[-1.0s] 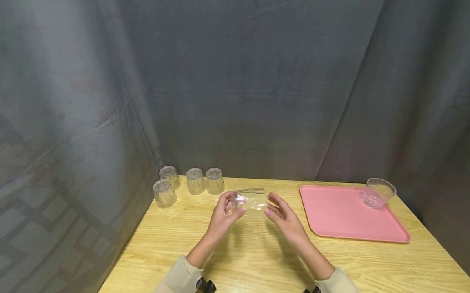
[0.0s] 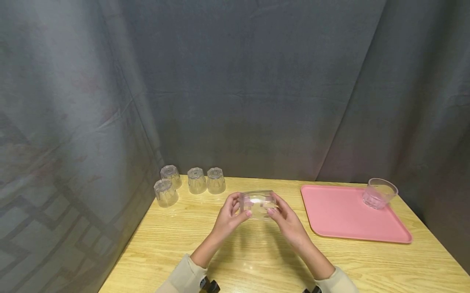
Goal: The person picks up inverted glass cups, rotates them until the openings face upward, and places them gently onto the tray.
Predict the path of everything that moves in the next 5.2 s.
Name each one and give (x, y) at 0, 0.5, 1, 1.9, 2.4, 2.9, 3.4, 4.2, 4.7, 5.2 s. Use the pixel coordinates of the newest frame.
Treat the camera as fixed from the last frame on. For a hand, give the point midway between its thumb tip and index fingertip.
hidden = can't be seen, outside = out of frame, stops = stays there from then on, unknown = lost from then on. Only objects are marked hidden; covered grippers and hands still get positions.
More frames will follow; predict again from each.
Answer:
clear glass cup: (258, 203) (259, 204) (263, 205) (273, 204) (278, 205) (282, 205) (287, 205) (297, 206) (302, 206) (307, 206)
left hand: (250, 205) (251, 205) (256, 206) (267, 205) (271, 206) (275, 207) (280, 206) (289, 207) (295, 207) (300, 206)
right hand: (273, 202) (274, 203) (279, 202) (288, 202) (292, 203) (296, 203) (302, 202) (312, 203) (318, 202) (324, 203)

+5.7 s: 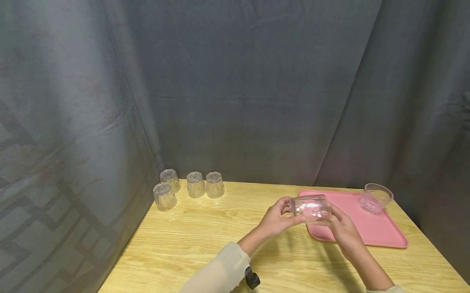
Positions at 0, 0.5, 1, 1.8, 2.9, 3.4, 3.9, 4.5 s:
clear glass cup: (311, 209) (317, 208) (324, 208) (342, 209) (363, 212) (371, 214) (378, 215) (384, 217)
left hand: (304, 211) (309, 211) (312, 211) (313, 218) (312, 226) stops
right hand: (327, 207) (334, 207) (344, 207) (363, 204) (382, 205) (388, 209) (396, 210) (401, 210)

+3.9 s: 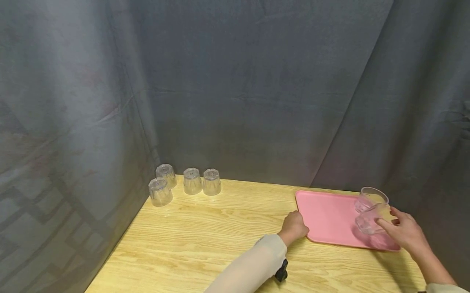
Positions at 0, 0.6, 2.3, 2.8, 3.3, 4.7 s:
clear glass cup: (374, 219) (380, 221) (384, 223) (383, 222) (383, 223) hidden

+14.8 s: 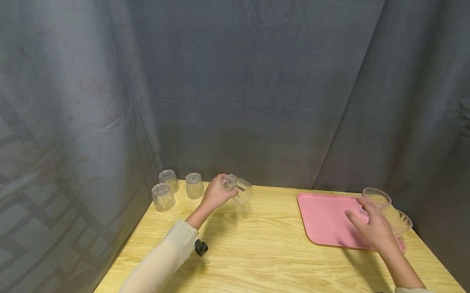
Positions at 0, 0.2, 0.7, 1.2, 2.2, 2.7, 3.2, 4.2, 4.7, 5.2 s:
clear glass cup with label: (238, 189) (240, 190) (245, 192) (251, 192) (264, 198) (274, 200) (279, 202) (286, 205) (291, 205) (294, 205)
left hand: (234, 185) (236, 186) (239, 187) (245, 190) (257, 196) (264, 198) (269, 201) (278, 205) (282, 206) (286, 208)
right hand: (358, 207) (354, 207) (345, 207) (336, 207) (317, 208) (305, 209) (298, 208) (299, 207) (303, 206) (308, 205)

